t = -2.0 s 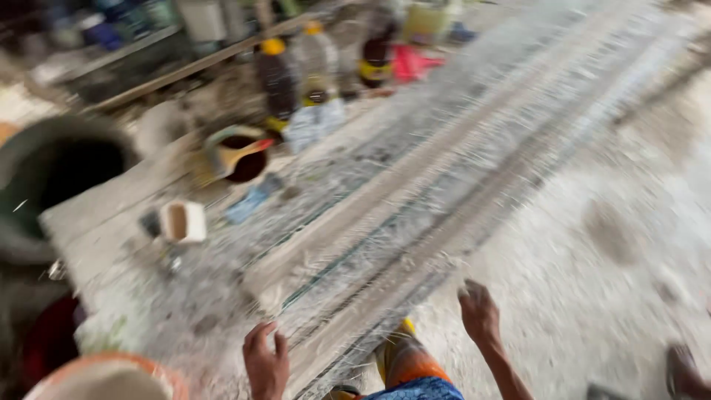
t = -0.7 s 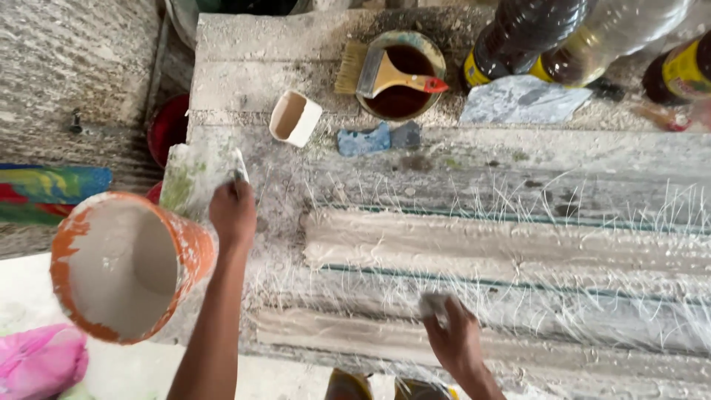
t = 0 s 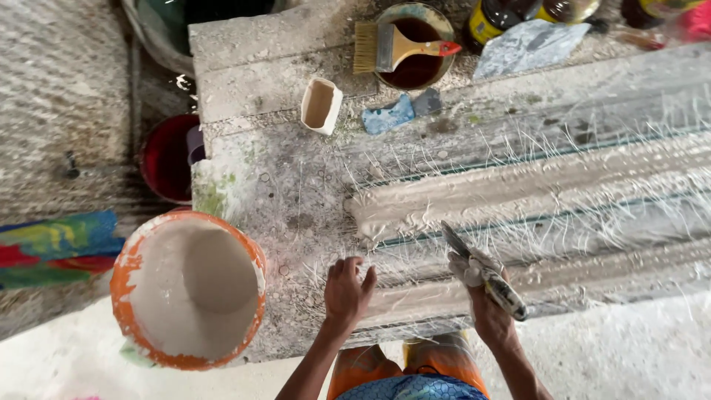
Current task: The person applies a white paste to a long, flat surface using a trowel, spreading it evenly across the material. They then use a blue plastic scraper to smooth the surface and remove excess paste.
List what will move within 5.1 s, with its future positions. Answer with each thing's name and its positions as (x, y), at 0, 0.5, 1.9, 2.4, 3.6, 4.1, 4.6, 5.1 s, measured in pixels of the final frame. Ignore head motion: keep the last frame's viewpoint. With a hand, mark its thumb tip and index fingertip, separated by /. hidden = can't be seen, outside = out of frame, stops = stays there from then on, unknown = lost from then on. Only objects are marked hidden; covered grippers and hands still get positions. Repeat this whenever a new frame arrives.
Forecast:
plaster-stained putty knife (trowel): (484, 272) (477, 288) (459, 258) (464, 268) (518, 336) (481, 286) (509, 287) (594, 339)
left hand: (376, 269)/(365, 262) (377, 264)/(372, 265) (410, 242)/(410, 232) (407, 258)/(420, 250) (421, 266)/(423, 253) (432, 247)/(428, 229) (428, 266)/(443, 252) (475, 267)/(478, 257)
right hand: (470, 271)/(470, 249) (483, 290)/(461, 275) (442, 246)/(436, 251) (446, 254)/(447, 259) (484, 309)/(475, 303) (459, 273)/(451, 279) (486, 265)/(484, 272) (566, 308)/(557, 308)

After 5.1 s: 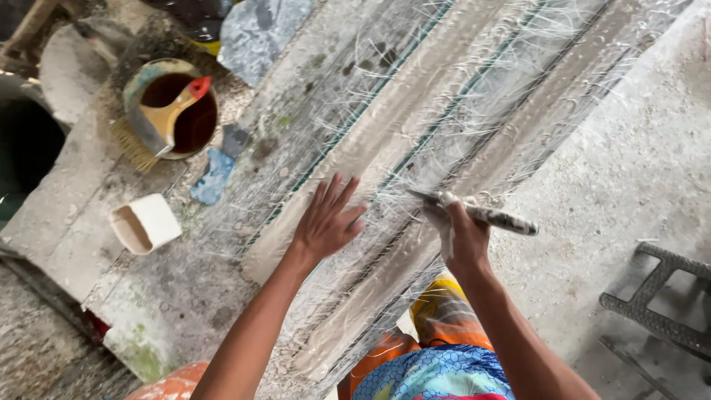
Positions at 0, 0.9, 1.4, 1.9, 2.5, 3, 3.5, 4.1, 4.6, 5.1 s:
plaster-stained putty knife (trowel): (475, 212) (384, 191) (460, 132) (461, 46) outside outside outside outside outside outside
left hand: (362, 220)/(362, 207) (343, 222)/(334, 192) (364, 187)/(369, 160) (374, 113)/(377, 80) outside outside outside outside outside outside
right hand: (445, 199)/(442, 202) (366, 195)/(365, 203) (431, 130)/(436, 130) (436, 37)/(444, 41) outside outside outside outside outside outside

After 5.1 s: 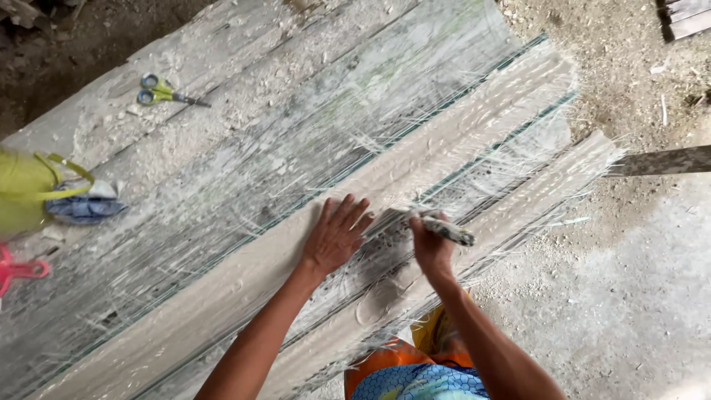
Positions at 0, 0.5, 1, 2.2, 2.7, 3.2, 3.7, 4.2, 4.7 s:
plaster-stained putty knife (trowel): (433, 224) (546, 158) outside (529, 136) (581, 116) (612, 84) (446, 78) (432, 75) (334, 117)
left hand: (364, 239)/(370, 213) (436, 194)/(447, 169) (541, 120)/(562, 92) (474, 141)/(454, 128) (525, 142)/(495, 120) (485, 114)/(465, 100) (439, 162)/(403, 165) (546, 78)/(513, 70) (447, 120)/(408, 111)
right hand: (410, 217)/(415, 222) (521, 144)/(523, 151) (691, 129)/(697, 137) (521, 131)/(510, 139) (564, 112)/(554, 121) (578, 83)/(566, 92) (456, 102)/(455, 97) (442, 101)/(447, 97) (348, 140)/(359, 134)

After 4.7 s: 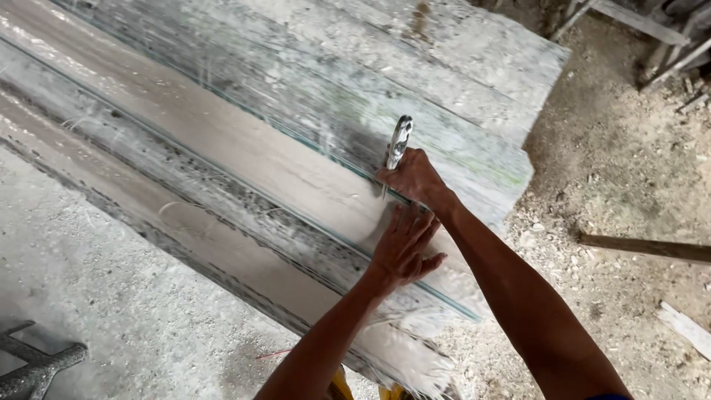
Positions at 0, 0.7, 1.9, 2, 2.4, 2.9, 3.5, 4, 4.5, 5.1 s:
plaster-stained putty knife (trowel): (396, 151) (247, 48) outside outside outside outside outside outside outside outside
left hand: (444, 254)/(435, 214) (307, 166)/(304, 126) (12, 32)/(27, 4) outside outside outside outside outside outside outside
right hand: (381, 173)/(391, 181) (234, 75)/(245, 83) outside outside outside outside outside outside outside outside

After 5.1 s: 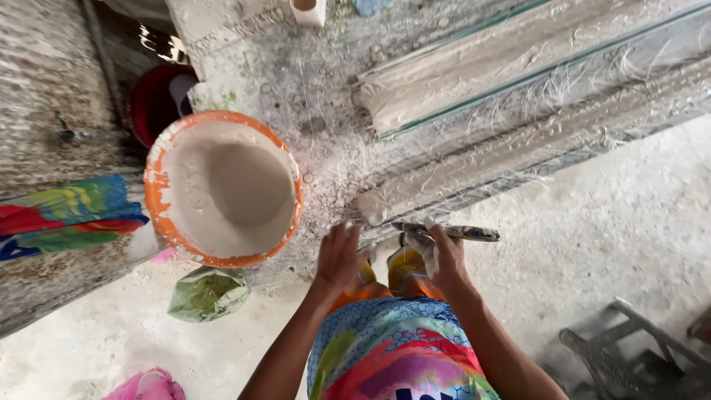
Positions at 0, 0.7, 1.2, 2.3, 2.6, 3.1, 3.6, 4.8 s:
plaster-stained putty knife (trowel): (447, 231) (453, 240) (428, 222) (503, 270) (458, 254) (463, 242) (564, 151) outside
left hand: (362, 244)/(351, 228) (376, 233)/(374, 228) (375, 223)/(373, 210) (453, 217)/(449, 208) (393, 216)/(392, 192) (417, 236)/(424, 206) (479, 167)/(487, 139) outside
right hand: (431, 223)/(426, 224) (437, 226)/(432, 227) (419, 217)/(418, 215) (489, 251)/(484, 249) (446, 243)/(446, 245) (445, 229)/(449, 233) (545, 137)/(551, 142) outside

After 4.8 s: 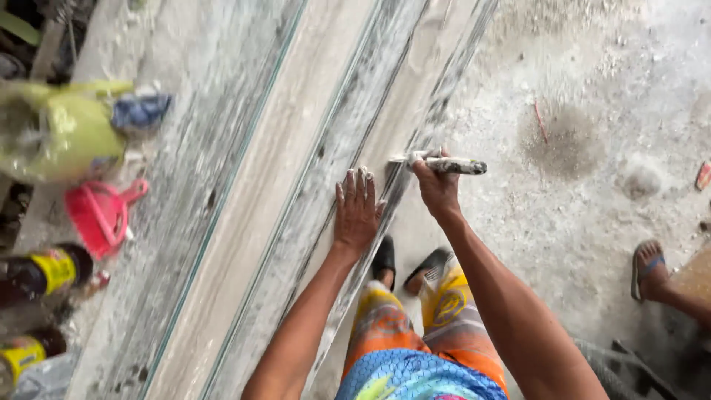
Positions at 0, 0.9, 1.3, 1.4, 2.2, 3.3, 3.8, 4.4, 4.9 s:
plaster-stained putty knife (trowel): (440, 164) outside outside outside outside outside outside outside outside
left hand: (384, 208)/(370, 179) outside outside outside outside outside outside outside outside
right hand: (415, 166)/(420, 162) outside outside outside outside outside outside outside outside

